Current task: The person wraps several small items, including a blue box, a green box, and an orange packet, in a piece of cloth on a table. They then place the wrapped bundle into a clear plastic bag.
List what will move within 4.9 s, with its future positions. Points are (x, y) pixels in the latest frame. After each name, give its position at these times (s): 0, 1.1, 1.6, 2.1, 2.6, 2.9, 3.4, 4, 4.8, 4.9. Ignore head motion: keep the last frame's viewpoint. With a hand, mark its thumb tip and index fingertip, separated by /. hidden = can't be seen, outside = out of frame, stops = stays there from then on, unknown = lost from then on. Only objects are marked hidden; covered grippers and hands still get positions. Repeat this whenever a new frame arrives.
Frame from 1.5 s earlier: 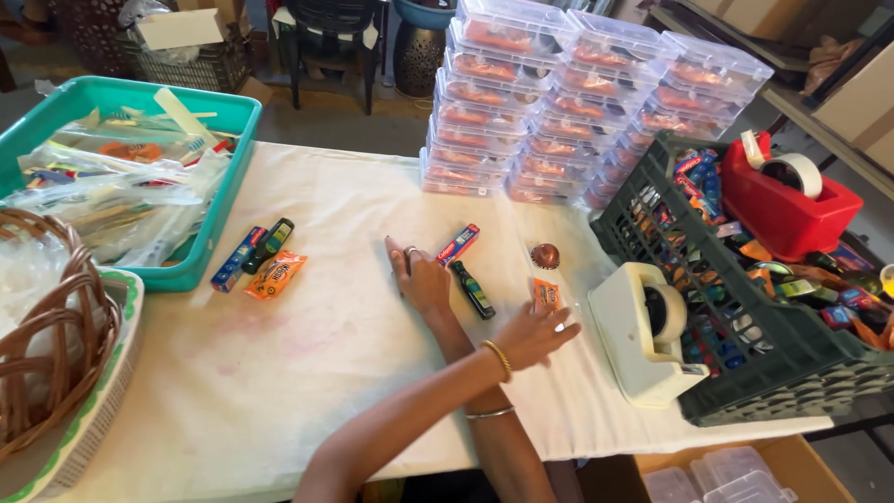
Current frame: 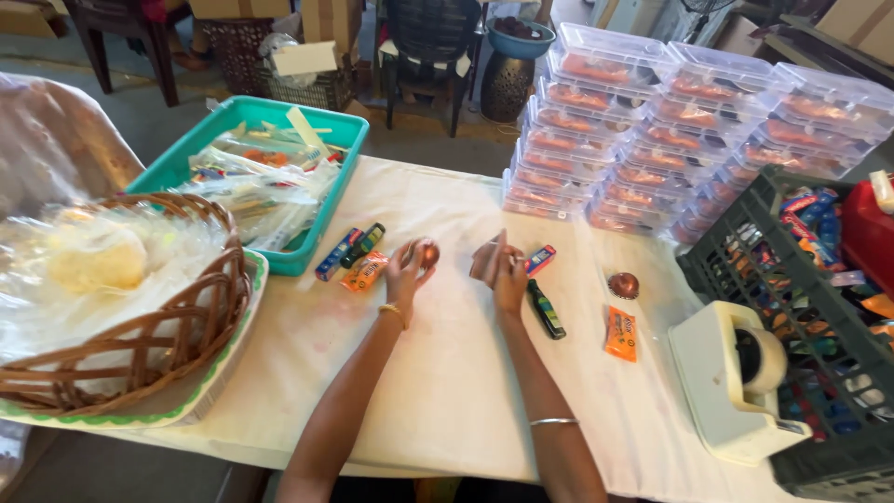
small brown cup with foil lid: (425, 254) hidden hidden hidden hidden (466, 268) stops
pinkish-brown cloth: (487, 260) (456, 256) (464, 244) (450, 255) (450, 253) (469, 250) (457, 245) (465, 249) (471, 256) (474, 259)
left hand: (422, 247)/(421, 241) (456, 275)/(464, 268) (458, 274)/(469, 250) (461, 281)/(460, 272) (463, 289)/(464, 278) (463, 288)/(472, 265) (461, 282)/(461, 260) (466, 289)/(470, 257) (476, 284)/(467, 259) (478, 292)/(467, 261)
right hand: (500, 251)/(499, 250) (470, 246)/(464, 240) (482, 249)/(476, 231) (463, 255)/(461, 238) (464, 255)/(459, 246) (492, 245)/(468, 247) (469, 247)/(460, 242) (484, 248)/(467, 249) (488, 247)/(471, 263) (482, 250)/(475, 260)

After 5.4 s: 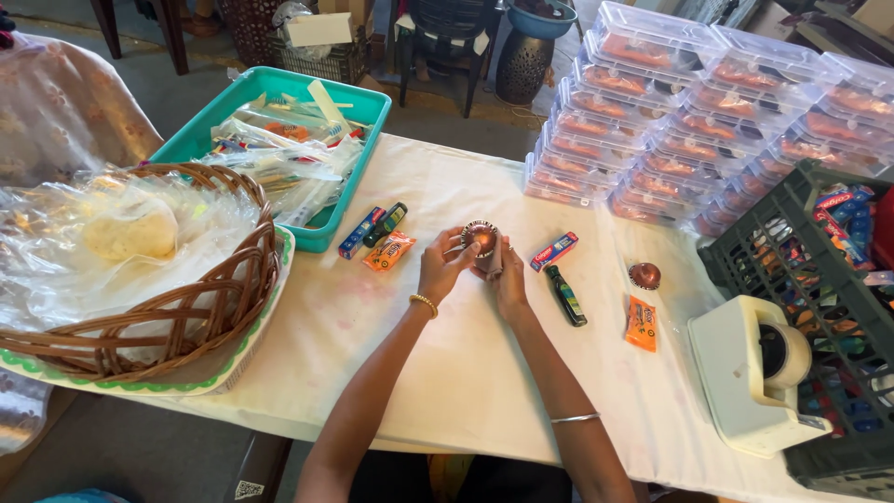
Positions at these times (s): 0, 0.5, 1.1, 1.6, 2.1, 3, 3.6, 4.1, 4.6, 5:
small brown cup with foil lid: (479, 239) (479, 256) (476, 263) (463, 263) hidden hidden hidden hidden hidden hidden
pinkish-brown cloth: (493, 257) (491, 245) (480, 236) (462, 240) (454, 239) (452, 235) (457, 236) (463, 247) (449, 244) (459, 244)
left hand: (480, 248)/(466, 229) (486, 258)/(475, 240) (479, 257)/(481, 249) (465, 254)/(458, 235) (458, 256)/(461, 245) (443, 240)/(439, 233) (455, 250)/(440, 235) (467, 259)/(468, 255) (461, 256)/(469, 253) (460, 249)/(464, 270)
right hand: (508, 237)/(485, 239) (507, 239)/(491, 241) (501, 236)/(483, 239) (482, 237)/(470, 228) (473, 241)/(465, 226) (458, 243)/(461, 224) (467, 245)/(463, 229) (484, 240)/(463, 239) (464, 249)/(463, 221) (472, 245)/(462, 221)

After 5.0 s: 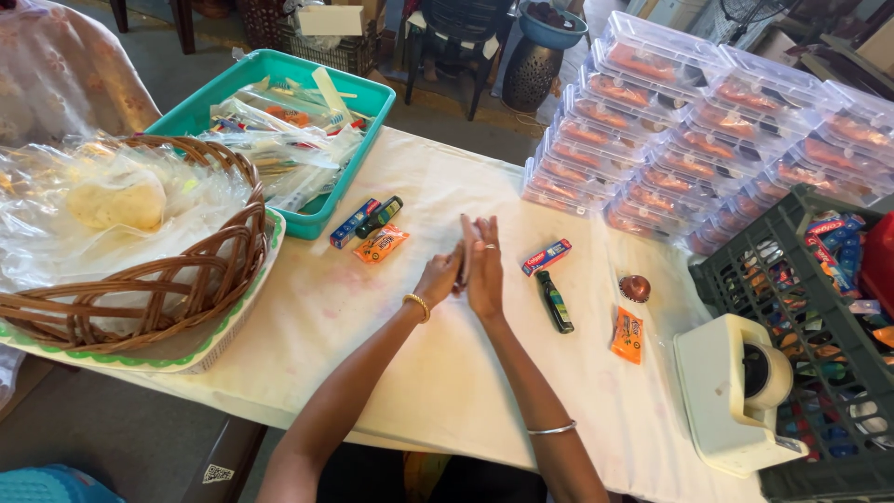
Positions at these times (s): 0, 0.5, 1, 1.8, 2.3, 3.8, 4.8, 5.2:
small brown cup with foil lid: hidden (477, 248) (482, 260) (468, 248) (459, 240) (455, 264) (483, 260) (482, 258)
pinkish-brown cloth: (467, 240) (489, 235) (485, 237) (480, 236) (471, 249) (457, 244) (488, 241) (483, 241)
left hand: (465, 246)/(467, 268) (476, 258)/(478, 237) (487, 268)/(490, 255) (467, 243)/(465, 238) (459, 243)/(462, 227) (455, 243)/(465, 255) (484, 279)/(490, 245) (484, 267)/(485, 251)
right hand: (480, 243)/(471, 218) (500, 240)/(484, 217) (497, 243)/(482, 229) (487, 243)/(478, 231) (478, 248)/(477, 235) (471, 250)/(466, 232) (511, 246)/(489, 229) (500, 251)/(480, 229)

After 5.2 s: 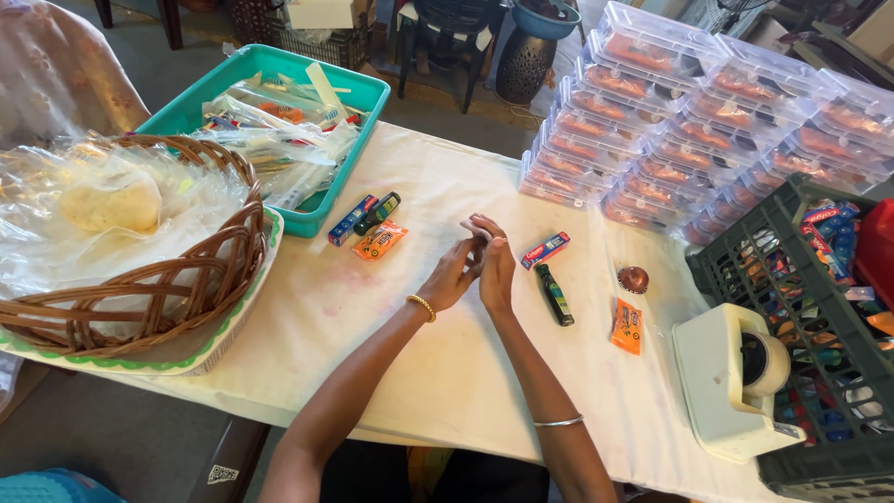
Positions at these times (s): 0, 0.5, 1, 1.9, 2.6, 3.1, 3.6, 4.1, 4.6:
small brown cup with foil lid: (476, 250) (473, 248) (469, 245) (477, 243) (456, 240) (468, 241) (480, 241) hidden hidden
pinkish-brown cloth: (476, 232) (483, 237) (478, 220) (489, 223) (487, 243) (475, 220) (493, 221) (481, 236) (493, 226)
left hand: (479, 258)/(480, 242) (479, 270)/(491, 242) (473, 252)/(475, 220) (470, 239)/(478, 230) (471, 240)/(462, 239) (460, 235)/(470, 241) (478, 251)/(484, 243) (478, 262)/(490, 244) (474, 266)/(474, 260)
right hand: (493, 242)/(474, 220) (501, 236)/(482, 224) (488, 231)/(481, 207) (486, 233)/(484, 215) (491, 236)/(495, 223) (468, 251)/(469, 218) (494, 236)/(488, 217) (509, 228)/(488, 219) (485, 238)/(472, 229)

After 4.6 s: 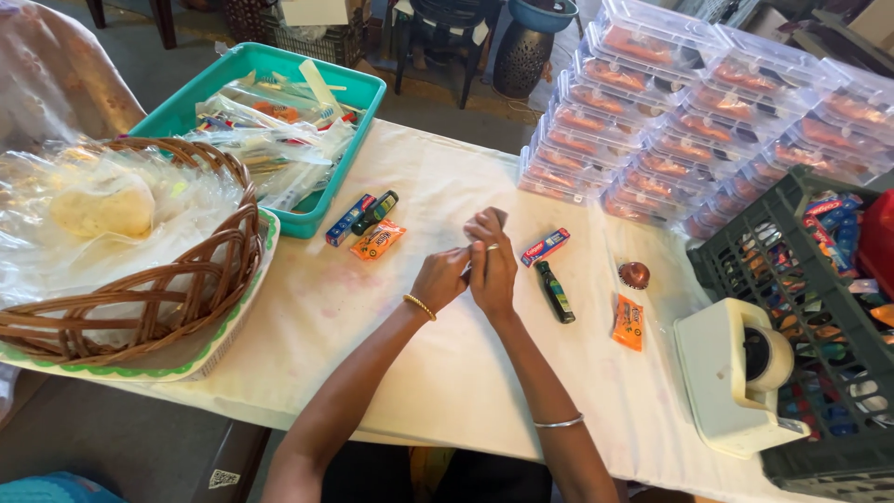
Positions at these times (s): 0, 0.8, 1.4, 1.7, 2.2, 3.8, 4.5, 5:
small brown cup with foil lid: hidden (449, 231) (406, 219) (415, 216) stops
pinkish-brown cloth: (489, 225) hidden hidden hidden (577, 260) stops
red and blue toothpaste box: (546, 246) (610, 244) (617, 259) stops
small dark green bottle: (556, 293) (621, 324) (619, 312) stops
cream tape dispenser: (736, 377) (736, 377) (736, 377) (736, 377) (736, 377) (736, 377) (736, 377) (784, 365)
left hand: (471, 265)/(471, 259) (433, 244)/(435, 222) (401, 235)/(392, 210) (409, 232)/(399, 202) (327, 201)/(334, 171) unknown
right hand: (482, 237)/(468, 228) (582, 265)/(578, 258) (545, 258)/(545, 244) (571, 251)/(584, 249) (512, 249)/(517, 244) (693, 359)/(696, 357) (695, 354)/(702, 353) (734, 387)/(835, 398)

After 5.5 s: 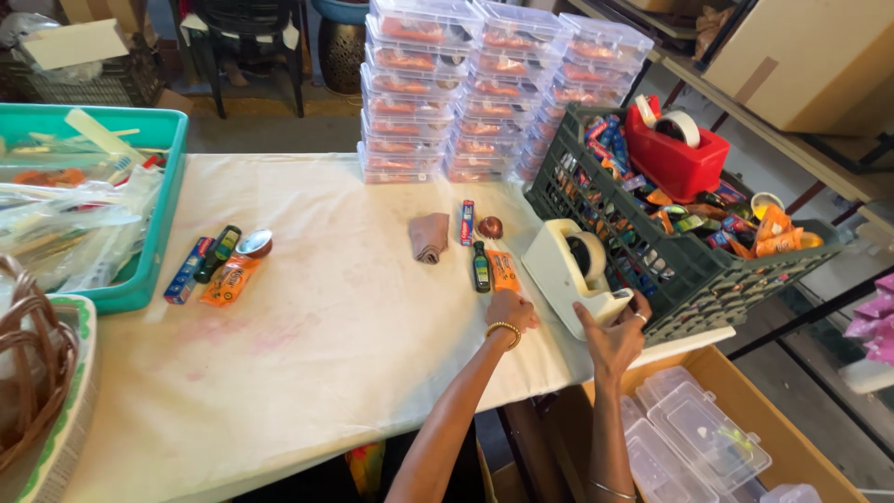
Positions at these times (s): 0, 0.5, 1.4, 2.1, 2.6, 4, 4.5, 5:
clear plastic bag: hidden (425, 253) (355, 254) (339, 269) (330, 252) (322, 239) stops
left hand: (528, 304)/(531, 315) (431, 267)/(428, 264) (339, 269)/(337, 266) (288, 242)/(295, 244) (287, 251)/(287, 244) (289, 249)/(285, 244) (269, 242)/(281, 237) (267, 240)/(283, 242)
right hand: (577, 306)/(637, 294) (569, 287)/(624, 278) (376, 222)/(389, 218) (363, 239)/(367, 241) (366, 238)/(365, 239) (357, 247)/(368, 233) (361, 233)/(366, 231) (357, 231)/(365, 229)

